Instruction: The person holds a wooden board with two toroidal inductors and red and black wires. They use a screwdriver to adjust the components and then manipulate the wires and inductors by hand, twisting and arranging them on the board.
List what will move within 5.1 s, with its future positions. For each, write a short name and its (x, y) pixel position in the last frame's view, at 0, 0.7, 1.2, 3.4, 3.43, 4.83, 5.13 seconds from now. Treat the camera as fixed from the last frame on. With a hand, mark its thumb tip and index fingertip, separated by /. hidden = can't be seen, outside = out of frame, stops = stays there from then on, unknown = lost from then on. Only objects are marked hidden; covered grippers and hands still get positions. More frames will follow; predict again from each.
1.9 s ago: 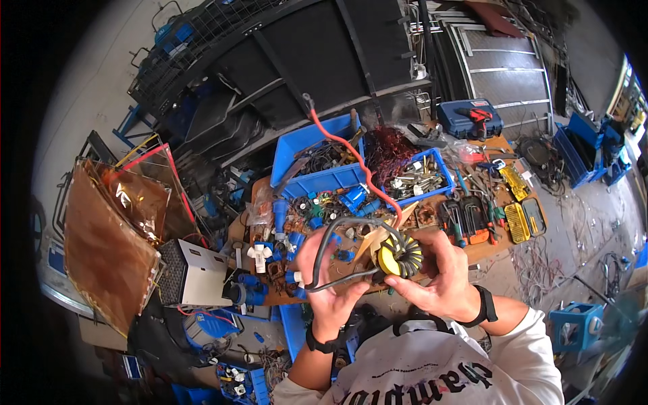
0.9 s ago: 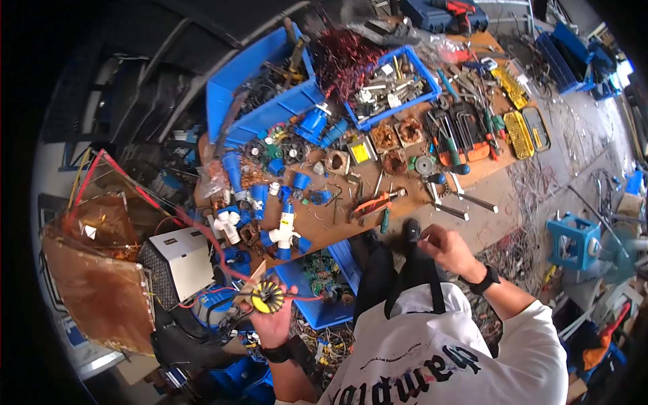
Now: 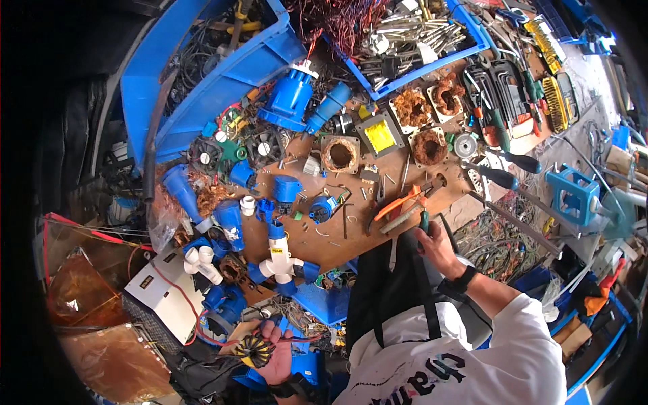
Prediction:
wooden board with two toroidal inductors and wires: (252, 347) (252, 348) outside hidden hidden hidden hidden
green-handled screwdriver: (424, 218) (447, 232) hidden hidden hidden hidden hidden
left hand: (248, 342)/(255, 326) (230, 354)/(256, 330) outside/(276, 402) unknown
right hand: (414, 231)/(419, 231) (444, 250)/(437, 248) unknown

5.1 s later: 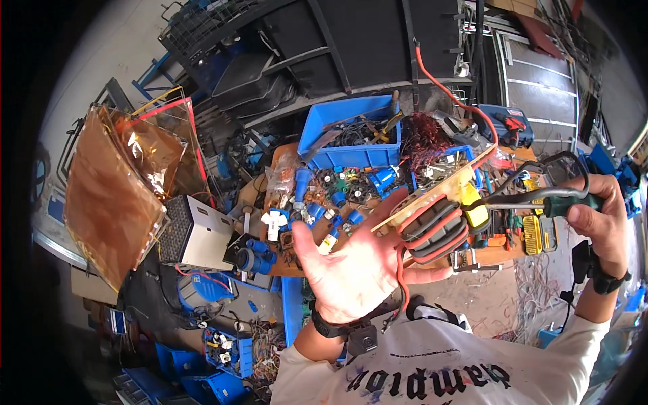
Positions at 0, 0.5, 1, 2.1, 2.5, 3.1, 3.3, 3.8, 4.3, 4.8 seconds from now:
wooden board with two toroidal inductors and wires: (440, 220) (442, 214) (435, 218) (283, 254) (258, 257) (342, 210) (372, 192) (478, 176) (477, 208) (364, 261)
green-handled screwdriver: (545, 207) (549, 201) (541, 206) (424, 266) (408, 256) (383, 212) hidden hidden hidden hidden
left hand: (290, 221)/(408, 191) (275, 236)/(404, 180) (316, 255)/(396, 181) (262, 253)/(279, 248) (241, 252)/(261, 251) (315, 213)/(333, 210) (327, 185)/(370, 186) (272, 206)/(373, 158) (245, 247)/(329, 140) (259, 215)/(318, 137)
right hand: (565, 214)/(566, 192) (572, 206)/(567, 187) (560, 214)/(555, 195) (424, 268)/(422, 268) (401, 257)/(404, 257) (340, 238)/(357, 205) (364, 212)/(371, 189) (490, 193)/(471, 162) (474, 244)/(456, 183) (371, 295)/(359, 219)

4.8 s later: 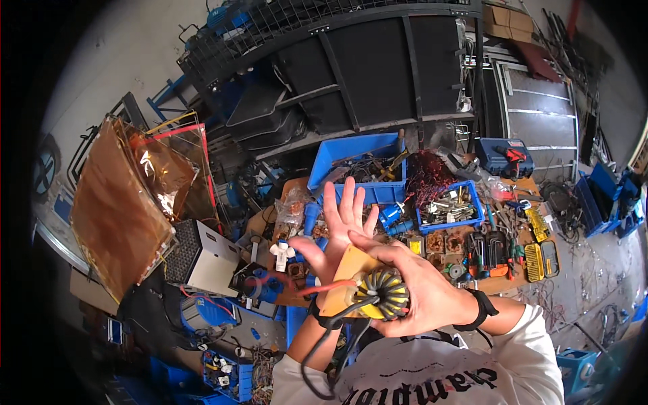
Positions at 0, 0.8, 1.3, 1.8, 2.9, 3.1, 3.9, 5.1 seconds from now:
wooden board with two toroidal inductors and wires: (372, 290) (364, 302) (415, 232) (422, 239) (435, 238) (442, 242) (431, 256) (446, 255)
left hand: (280, 246)/(333, 178) (259, 239)/(326, 180) (391, 262)/(380, 234) (395, 239)/(400, 240) (315, 228)/(333, 241) (325, 201)/(332, 220) (409, 252)/(410, 245) (329, 217)/(391, 221)
right hand: (377, 320)/(368, 253) (380, 322)/(365, 264) (419, 234)/(416, 219) (409, 274)/(431, 216) (419, 272)/(453, 217) (430, 267)/(458, 223) (418, 286)/(447, 228) (434, 289)/(460, 230)

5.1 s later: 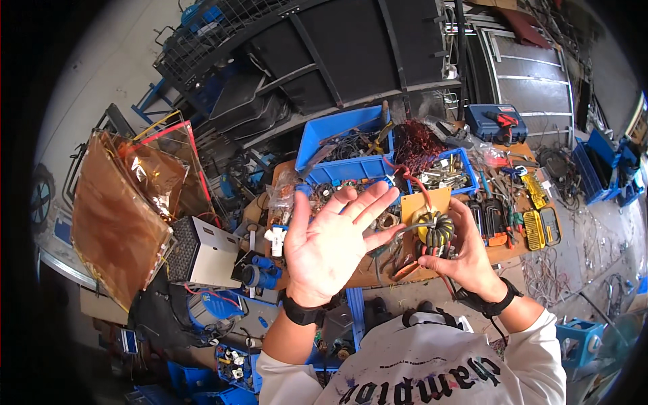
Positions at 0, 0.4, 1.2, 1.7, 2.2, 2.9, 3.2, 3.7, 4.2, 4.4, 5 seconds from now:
wooden board with two toroidal inductors and wires: (430, 225) (436, 226) (396, 242) (330, 264) (312, 232) (292, 237) (290, 240) (289, 250) stops
left hand: (293, 193)/(355, 192) (255, 214)/(361, 164) (362, 267)/(349, 214) (328, 292)/(341, 229) (323, 259)/(304, 210) (302, 261)/(299, 221) (298, 265)/(299, 224) (295, 275)/(302, 232) stops
right hand: (419, 263)/(445, 197) (424, 261)/(451, 197) (390, 279)/(409, 207) (329, 289)/(319, 229) (318, 261)/(325, 237) (310, 243)/(309, 233) (303, 251)/(304, 243) (300, 256)/(296, 245) (299, 261)/(296, 249) (298, 252)/(300, 243) (304, 256)/(300, 249)

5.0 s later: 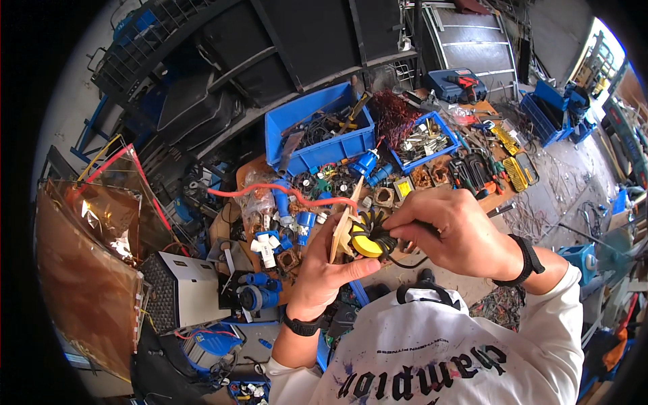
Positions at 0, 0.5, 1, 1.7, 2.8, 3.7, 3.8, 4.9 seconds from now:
wooden board with two toroidal inductors and wires: (362, 234) (355, 229) (361, 243) (368, 252) (380, 232) (378, 235) (379, 234) (391, 221)
left hand: (379, 267)/(361, 216) (373, 260)/(353, 215) (375, 279)/(350, 222) (382, 285)/(360, 229) (368, 268)/(353, 217) (392, 282)/(364, 197) (391, 283)/(365, 198) (393, 250)/(391, 236)
right hand: (400, 234)/(394, 226) (397, 237)/(392, 222) (408, 251)/(399, 246) (403, 261)/(396, 250) (382, 260)/(376, 208) (383, 255)/(372, 211) (383, 255)/(372, 211) (414, 235)/(396, 207)

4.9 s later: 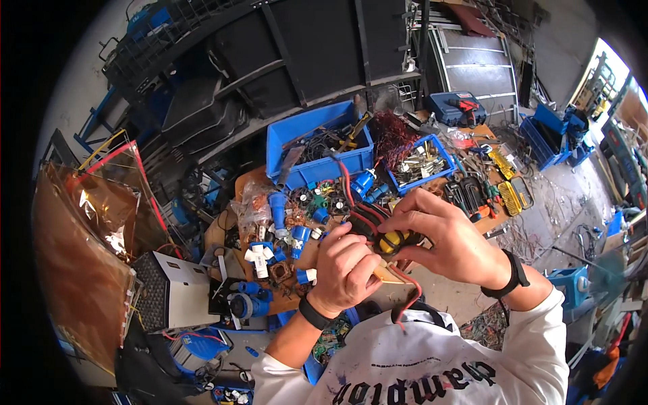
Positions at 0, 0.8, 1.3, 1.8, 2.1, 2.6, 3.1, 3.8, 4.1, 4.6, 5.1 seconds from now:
wooden board with two toroidal inductors and wires: (382, 243) (373, 235) (364, 239) (363, 245) (366, 247) (374, 241) (382, 244) (385, 235) (390, 237) (404, 230) (407, 232)
left hand: (383, 270)/(381, 257) (362, 223)/(378, 208) (369, 245)/(368, 209) (357, 251)/(354, 214) (351, 254)/(354, 216) (357, 238)/(374, 209) (363, 241)/(382, 214) (376, 223)/(385, 210) (377, 223)/(393, 201) (395, 222)/(410, 202) (405, 226)/(417, 205)
right hand: (403, 257)/(387, 231) (407, 260)/(394, 245) (397, 291)/(405, 238) (384, 279)/(400, 226) (390, 275)/(401, 228) (405, 246)/(408, 229) (417, 229)/(418, 234) (396, 258)/(414, 216) (417, 233)/(422, 215) (443, 205)/(440, 208) (449, 210)/(447, 209)

